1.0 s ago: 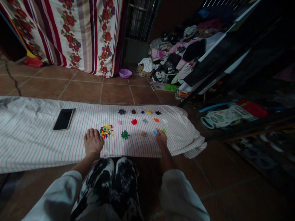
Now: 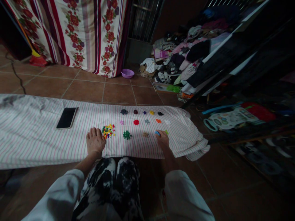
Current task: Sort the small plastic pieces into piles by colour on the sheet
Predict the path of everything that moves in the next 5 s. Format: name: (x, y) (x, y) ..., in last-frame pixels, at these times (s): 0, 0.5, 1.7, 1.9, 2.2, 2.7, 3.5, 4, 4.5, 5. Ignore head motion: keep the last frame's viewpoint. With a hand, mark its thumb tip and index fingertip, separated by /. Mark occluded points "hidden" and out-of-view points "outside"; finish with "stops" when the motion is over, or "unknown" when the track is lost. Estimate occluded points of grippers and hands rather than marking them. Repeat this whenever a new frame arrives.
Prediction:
right hand: (157, 134)/(155, 131) (156, 133)/(155, 131) (165, 133)/(167, 132) (165, 133)/(166, 130) (166, 132)/(165, 130) (171, 131)/(168, 130) (171, 131)/(167, 127) (154, 125)/(151, 122) (116, 139)/(114, 132) (116, 136)/(114, 133)

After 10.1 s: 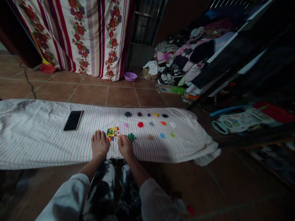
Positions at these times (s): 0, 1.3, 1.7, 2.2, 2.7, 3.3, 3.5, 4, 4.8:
small yellow plastic pieces: (120, 138) (158, 116) (159, 114) (157, 114) (158, 114) hidden hidden hidden hidden
right hand: (120, 139)/(117, 137) (159, 117)/(158, 115) (160, 114)/(158, 113) (158, 114)/(157, 113) (160, 113)/(157, 113) (139, 119)/(136, 116) (126, 130)/(122, 127) (120, 134)/(117, 131) (118, 133)/(114, 128)

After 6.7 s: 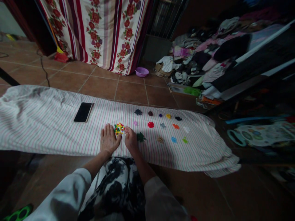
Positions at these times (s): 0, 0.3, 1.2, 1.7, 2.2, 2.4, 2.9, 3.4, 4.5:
small yellow plastic pieces: hidden hidden hidden (125, 127) (125, 128) (128, 127) (134, 126) (143, 128) (168, 125)
left hand: (120, 135)/(112, 126) (122, 136)/(112, 126) (121, 135)/(113, 127) (118, 134)/(114, 127) (116, 134)/(113, 128) stops
right hand: (128, 134)/(125, 128) (128, 132)/(125, 126) (121, 128)/(122, 127) (125, 126)/(124, 126) (126, 127)/(125, 126) (128, 127)/(127, 126) (136, 127)/(133, 125) (143, 129)/(141, 127) (168, 125)/(166, 124)

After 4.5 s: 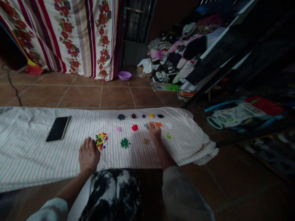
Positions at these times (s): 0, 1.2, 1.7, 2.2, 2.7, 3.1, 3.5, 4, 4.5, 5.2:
small yellow plastic pieces: (150, 125) hidden (156, 116) (155, 116) (155, 116) (155, 117) (155, 116) (153, 117) hidden hidden

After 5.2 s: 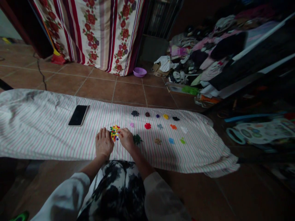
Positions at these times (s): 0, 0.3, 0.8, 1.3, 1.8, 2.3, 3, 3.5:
small red plastic piece: hidden hidden hidden hidden (119, 130) (120, 131) (153, 123) (150, 122)
right hand: (120, 134)/(117, 132) (120, 134)/(117, 131) (122, 133)/(119, 131) (122, 135)/(119, 132) (122, 133)/(119, 132) (122, 133)/(120, 131) (155, 123)/(152, 121) (152, 122)/(149, 121)

